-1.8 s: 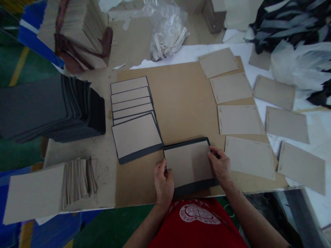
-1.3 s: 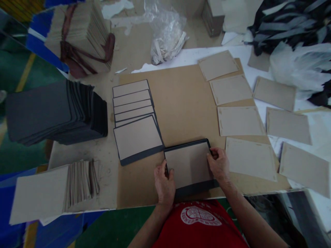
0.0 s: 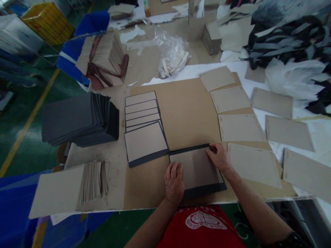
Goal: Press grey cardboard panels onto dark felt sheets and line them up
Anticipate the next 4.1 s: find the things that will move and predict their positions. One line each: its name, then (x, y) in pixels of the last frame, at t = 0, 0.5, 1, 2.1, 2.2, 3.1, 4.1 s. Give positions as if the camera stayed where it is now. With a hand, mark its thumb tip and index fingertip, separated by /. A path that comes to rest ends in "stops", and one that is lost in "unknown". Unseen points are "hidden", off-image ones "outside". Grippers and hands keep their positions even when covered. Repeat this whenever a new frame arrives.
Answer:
grey cardboard panel: (195, 169) (199, 175) (147, 158) (145, 157) (144, 159) (142, 157) (142, 157)
dark felt sheet: (201, 190) (202, 198) (153, 177) (151, 174) (151, 176) (144, 175) (144, 175)
left hand: (177, 176)/(182, 165) (175, 179)/(168, 168) (129, 165)/(125, 160) (129, 162)/(124, 158) (128, 163)/(124, 159) (175, 190)/(173, 176) (175, 191)/(173, 178)
right hand: (207, 149)/(209, 146) (214, 157)/(213, 155) (161, 140)/(160, 137) (159, 143)/(162, 139) (159, 145)/(162, 141) (213, 168)/(216, 162) (222, 178)/(224, 179)

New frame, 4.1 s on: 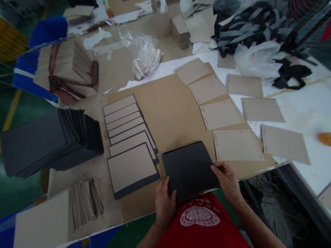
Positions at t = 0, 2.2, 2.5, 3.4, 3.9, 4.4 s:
grey cardboard panel: (237, 145) (232, 145) (230, 144) (234, 144) (215, 151) (195, 163)
dark felt sheet: (190, 172) (197, 172) stops
left hand: (172, 190)/(168, 177) (186, 177)/(184, 181) (211, 158)/(213, 150) (216, 151)/(217, 150) (192, 151)/(191, 156) (170, 165)/(168, 169)
right hand: (212, 166)/(215, 166) (259, 156)/(259, 153) (262, 158)/(259, 155) (254, 151)/(248, 150) (223, 170)/(211, 161) (230, 160)/(226, 146)

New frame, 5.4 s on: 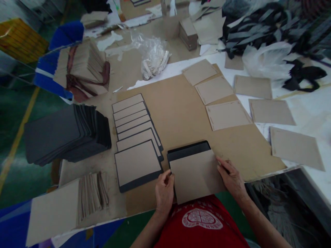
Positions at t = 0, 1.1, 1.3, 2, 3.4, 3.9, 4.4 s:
grey cardboard panel: (197, 176) (192, 166) (192, 167) (191, 166) (192, 165) (194, 165) (198, 171)
dark felt sheet: (189, 152) (189, 152) (189, 152) (189, 152) (189, 152) (200, 187) (200, 195)
left hand: (172, 175)/(172, 171) (171, 168)/(171, 165) (171, 169)/(171, 165) (171, 167)/(170, 164) (178, 171)/(182, 161) (178, 170)/(181, 162) (174, 177)/(166, 167)
right hand: (218, 166)/(216, 158) (211, 158)/(210, 151) (211, 158)/(210, 151) (211, 157)/(209, 151) (213, 160)/(203, 153) (207, 148)/(206, 144) (212, 152)/(214, 148)

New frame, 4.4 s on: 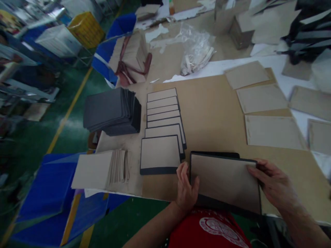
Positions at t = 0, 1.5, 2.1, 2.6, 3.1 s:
grey cardboard panel: (225, 181) (163, 167) stops
dark felt sheet: (223, 207) (160, 188) stops
grey cardboard panel: (274, 132) (274, 132) (271, 128) (277, 127) (281, 126)
left hand: (193, 178)/(187, 165) (114, 111)/(111, 108) (223, 184)/(221, 188) (251, 136)/(252, 130) (255, 127)/(249, 129)

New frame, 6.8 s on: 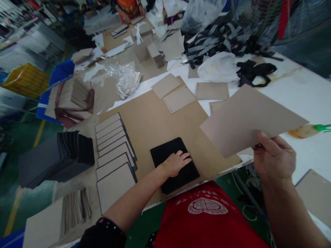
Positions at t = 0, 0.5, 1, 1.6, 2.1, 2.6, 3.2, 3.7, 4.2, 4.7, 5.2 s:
grey cardboard panel: (249, 121) (253, 121) (236, 119) (207, 124) (199, 122) stops
small stack of dark felt sheets: (174, 164) (173, 165) (171, 164) (172, 165) (172, 165) (173, 166) (157, 166) (147, 169) (154, 176) (149, 177) (144, 167)
small stack of dark felt sheets: hidden hidden hidden hidden hidden hidden hidden hidden hidden (154, 181) (175, 188)
left hand: (177, 169)/(193, 161) (172, 166)/(181, 165) (180, 173)/(183, 163) (164, 175)/(151, 169) (166, 175)/(151, 169) (164, 176)/(152, 169) (139, 188)/(143, 177) (136, 193)/(138, 181) (147, 196)/(148, 185) (141, 201)/(140, 184) (127, 178)/(129, 175)
right hand: (258, 135)/(262, 133) (263, 135)/(266, 133) (244, 132)/(247, 129) (215, 131)/(218, 135) (207, 135)/(211, 137) (182, 162)/(183, 162) (165, 151)/(165, 153) (159, 152)/(164, 137) (160, 155)/(170, 145) (160, 158)/(169, 146) (183, 157)/(184, 150)

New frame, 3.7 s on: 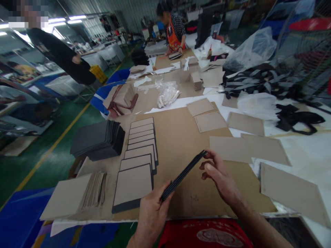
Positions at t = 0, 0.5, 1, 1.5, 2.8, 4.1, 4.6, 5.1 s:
small stack of dark felt sheets: (183, 175) (184, 184) (180, 184) (172, 172) (176, 191) (185, 192) (190, 186) (193, 185)
small stack of dark felt sheets: hidden hidden (184, 189) (203, 206) (193, 183) (210, 172) (232, 169) (196, 185)
left hand: (171, 193)/(172, 182) (177, 201)/(177, 190) (170, 203)/(167, 187) (156, 177)/(156, 175) (173, 192)/(172, 190) (169, 197)/(169, 198) (168, 192)/(168, 193) (172, 184)/(170, 183)
right hand: (206, 163)/(205, 151) (197, 166)/(204, 160) (197, 169)/(202, 161) (218, 177)/(216, 171) (209, 174)/(210, 172) (231, 168)/(229, 164) (256, 169)/(258, 162) (211, 171)/(213, 165)

